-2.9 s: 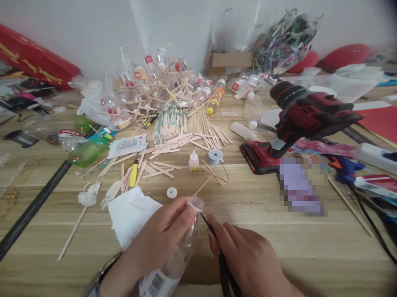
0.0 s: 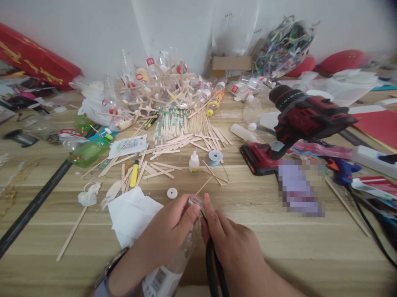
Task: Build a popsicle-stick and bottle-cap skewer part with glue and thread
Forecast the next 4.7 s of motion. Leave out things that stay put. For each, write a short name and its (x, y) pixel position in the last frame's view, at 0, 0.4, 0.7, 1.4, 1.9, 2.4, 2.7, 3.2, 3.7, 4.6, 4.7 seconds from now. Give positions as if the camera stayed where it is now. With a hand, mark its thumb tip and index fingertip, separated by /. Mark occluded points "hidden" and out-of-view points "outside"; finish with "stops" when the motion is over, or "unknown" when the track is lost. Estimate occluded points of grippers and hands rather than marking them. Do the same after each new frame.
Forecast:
clear plastic bottle with red and white label: (174, 261) (174, 262) (173, 267) (170, 252) (173, 257) (172, 262) (167, 257) (164, 253) stops
black-handled scissors: (212, 254) (215, 257) (217, 258) (223, 248) (222, 252) (231, 253) (228, 252) (215, 250) (211, 251) (217, 255) (216, 255)
white plastic bottle-neck ring: (195, 205) (194, 205) (194, 206) (192, 196) (196, 201) (196, 203) (187, 199) (187, 195) (189, 197) (190, 202) (190, 202)
left hand: (198, 203)/(200, 216) (199, 205)/(199, 216) (198, 209)/(201, 216) (197, 197)/(196, 209) (197, 203)/(205, 207) (199, 204)/(199, 215) (188, 198)/(190, 212) (184, 194)/(190, 211) (191, 196)/(192, 214) (189, 201)/(193, 216) (189, 201)/(192, 216)
right hand: (212, 221)/(205, 189) (209, 220)/(204, 191) (208, 222)/(203, 194) (205, 207)/(204, 207) (204, 211)/(200, 204) (204, 214)/(201, 219) (202, 213)/(196, 214) (201, 211)/(193, 202) (205, 216)/(201, 182) (204, 225)/(197, 191) (204, 225)/(196, 191)

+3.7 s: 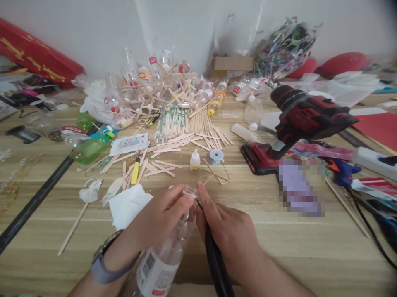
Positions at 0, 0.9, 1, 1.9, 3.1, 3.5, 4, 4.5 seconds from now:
clear plastic bottle with red and white label: (165, 251) (164, 249) (164, 249) (161, 253) (161, 235) (161, 238) stops
black-handled scissors: (211, 246) (217, 250) (216, 250) (219, 254) (213, 232) (213, 236) (206, 237) (209, 239)
white plastic bottle-neck ring: (190, 194) (191, 199) (191, 199) (191, 206) (187, 199) stops
left hand: (192, 193)/(193, 210) (190, 197)/(193, 212) (190, 197)/(192, 213) (190, 201)/(197, 205) (189, 193)/(193, 202) (187, 194)/(195, 204) stops
right hand: (205, 212)/(202, 178) (204, 221)/(198, 188) (204, 221)/(197, 187) (206, 221)/(199, 189) (202, 210)/(192, 182) (202, 211)/(191, 186) (208, 210)/(190, 183) (202, 214)/(192, 188)

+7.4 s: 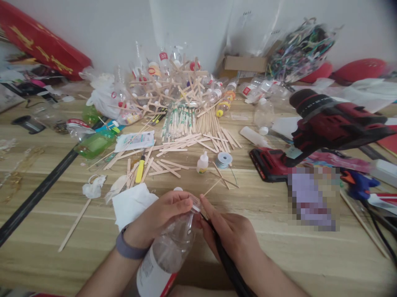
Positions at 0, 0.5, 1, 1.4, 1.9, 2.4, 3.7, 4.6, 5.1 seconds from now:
black-handled scissors: (222, 252) (224, 254) (225, 253) (226, 253) (230, 250) (235, 252) (229, 253) (235, 250) (234, 254)
right hand: (209, 219)/(201, 193) (211, 224)/(198, 199) (208, 222)/(202, 195) (209, 221)/(202, 194) (208, 217)/(201, 200) (209, 221)/(201, 201) (207, 218)/(199, 196) stops

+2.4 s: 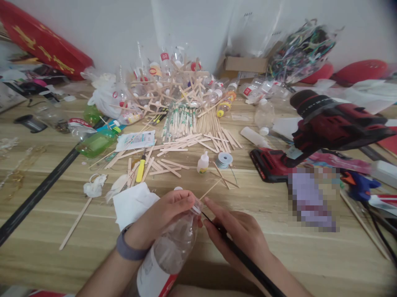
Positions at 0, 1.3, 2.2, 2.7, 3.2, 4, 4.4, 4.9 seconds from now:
clear plastic bottle with red and white label: (167, 252) (166, 254) (167, 255) (167, 256) (164, 257) (165, 260) (164, 260) (161, 264)
black-handled scissors: (236, 251) (230, 252) (236, 250) (235, 253) (237, 253) (235, 255) (238, 255) (231, 260)
left hand: (199, 196)/(197, 209) (200, 205)/(201, 215) (200, 204)/(203, 209) (200, 207)/(204, 211) (199, 204)/(204, 210) (198, 203)/(203, 214) (200, 202)/(204, 213) (197, 212)/(201, 218)

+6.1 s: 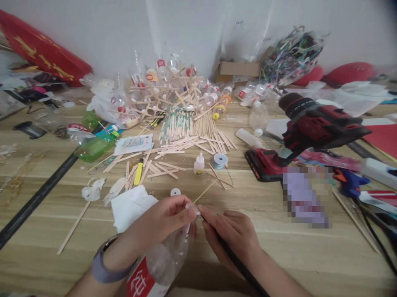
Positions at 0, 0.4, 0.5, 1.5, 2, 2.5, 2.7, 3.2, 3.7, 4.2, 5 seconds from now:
clear plastic bottle with red and white label: (161, 262) (167, 256) (166, 255) (163, 255) (163, 258) (161, 258) (162, 260) (164, 250) (164, 250) (162, 252) (162, 254)
black-handled scissors: (231, 254) (230, 250) (228, 249) (227, 248) (227, 249) (231, 249) (226, 249) (230, 245) stops
left hand: (198, 208)/(197, 219) (197, 205)/(201, 210) (196, 206)/(201, 209) (192, 202)/(198, 213) (192, 206)/(198, 213) (196, 212)/(195, 213) (198, 208)/(197, 215) (195, 200)/(203, 212) (193, 201)/(200, 211) (194, 203)/(199, 212) (194, 203)/(196, 211)
right hand: (207, 222)/(196, 207) (205, 219)/(198, 197) (205, 219)/(197, 197) (202, 217)/(193, 201) (203, 218)/(193, 200) (204, 216)/(192, 199) (203, 217)/(193, 202) (205, 215)/(194, 200) (205, 215)/(193, 196) (202, 218)/(192, 201) (204, 216)/(192, 196)

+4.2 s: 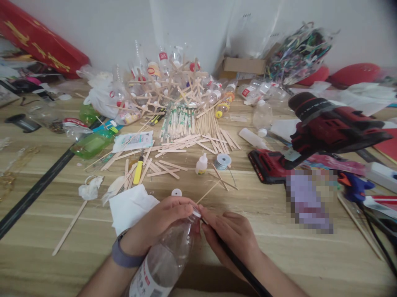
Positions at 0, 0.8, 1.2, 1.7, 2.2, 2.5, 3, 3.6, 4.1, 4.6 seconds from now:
black-handled scissors: (233, 257) (236, 256) (237, 258) (236, 257) (234, 259) (230, 260) (232, 261) (231, 263) (239, 259) (263, 242)
white plastic bottle-neck ring: (196, 213) (197, 213) (197, 214) (196, 213) (196, 216) (196, 217) (195, 219) (195, 217) (199, 213) (225, 205)
right hand: (206, 222)/(196, 205) (207, 221)/(196, 200) (208, 221)/(197, 202) (207, 222)/(195, 201) (208, 224)/(198, 204) (207, 226)/(198, 209) (206, 230)/(198, 213) (211, 225)/(198, 207) (212, 220)/(202, 203) (233, 204)/(221, 192)

